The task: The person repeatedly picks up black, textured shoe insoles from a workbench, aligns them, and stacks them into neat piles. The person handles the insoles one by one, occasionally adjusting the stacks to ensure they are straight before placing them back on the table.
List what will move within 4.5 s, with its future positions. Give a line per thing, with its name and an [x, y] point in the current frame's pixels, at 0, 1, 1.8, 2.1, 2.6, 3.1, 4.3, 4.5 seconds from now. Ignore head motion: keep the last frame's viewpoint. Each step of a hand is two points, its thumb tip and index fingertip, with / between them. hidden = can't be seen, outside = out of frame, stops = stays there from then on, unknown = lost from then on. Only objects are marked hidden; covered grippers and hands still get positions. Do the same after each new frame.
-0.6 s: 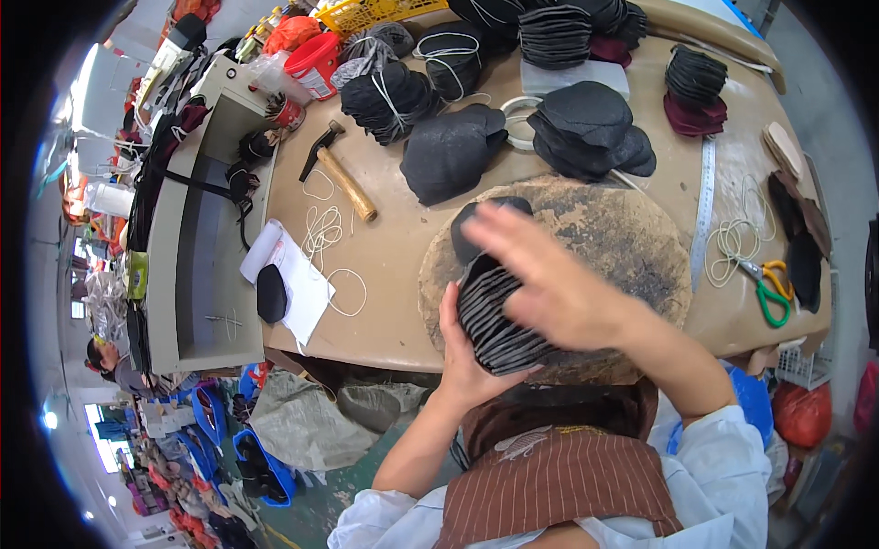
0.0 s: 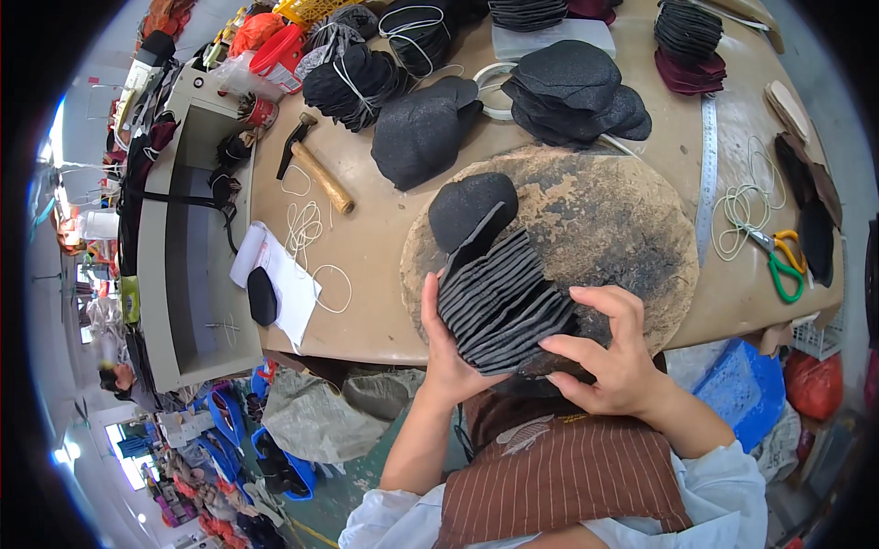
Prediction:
stack of black insoles: [501, 305] [505, 309] [497, 311] [498, 310] [498, 312] [497, 311] [521, 338] [514, 334]
left hand: [529, 359]/[420, 275] [531, 363]/[428, 276] [530, 365]/[433, 279] [531, 366]/[434, 281] [532, 366]/[439, 280] [529, 364]/[432, 280] [523, 376]/[467, 276] [516, 370]/[480, 296]
right hand: [563, 373]/[552, 347] [566, 377]/[560, 363] [544, 377]/[544, 348] [523, 395]/[521, 319] [512, 388]/[517, 311] [506, 382]/[506, 296] [568, 364]/[553, 268] [701, 204]/[714, 190]

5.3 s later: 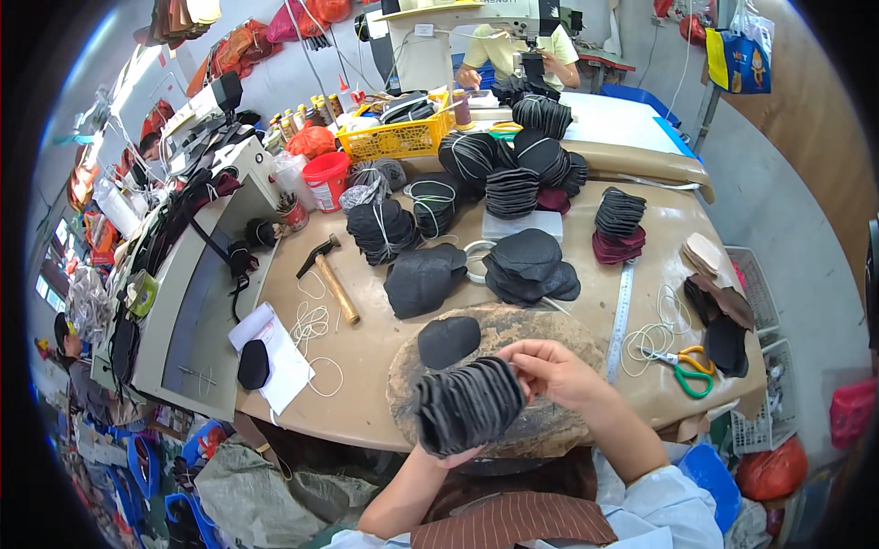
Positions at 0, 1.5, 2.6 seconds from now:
stack of black insoles: [467, 406] [450, 351] [504, 407]
white elastic cord loop: hidden [496, 381] [510, 400]
left hand: [438, 382]/[479, 374] [438, 364]/[406, 347] [508, 441]/[472, 384]
right hand: [516, 362]/[500, 355] [537, 544]/[599, 458] [534, 415]/[522, 375]

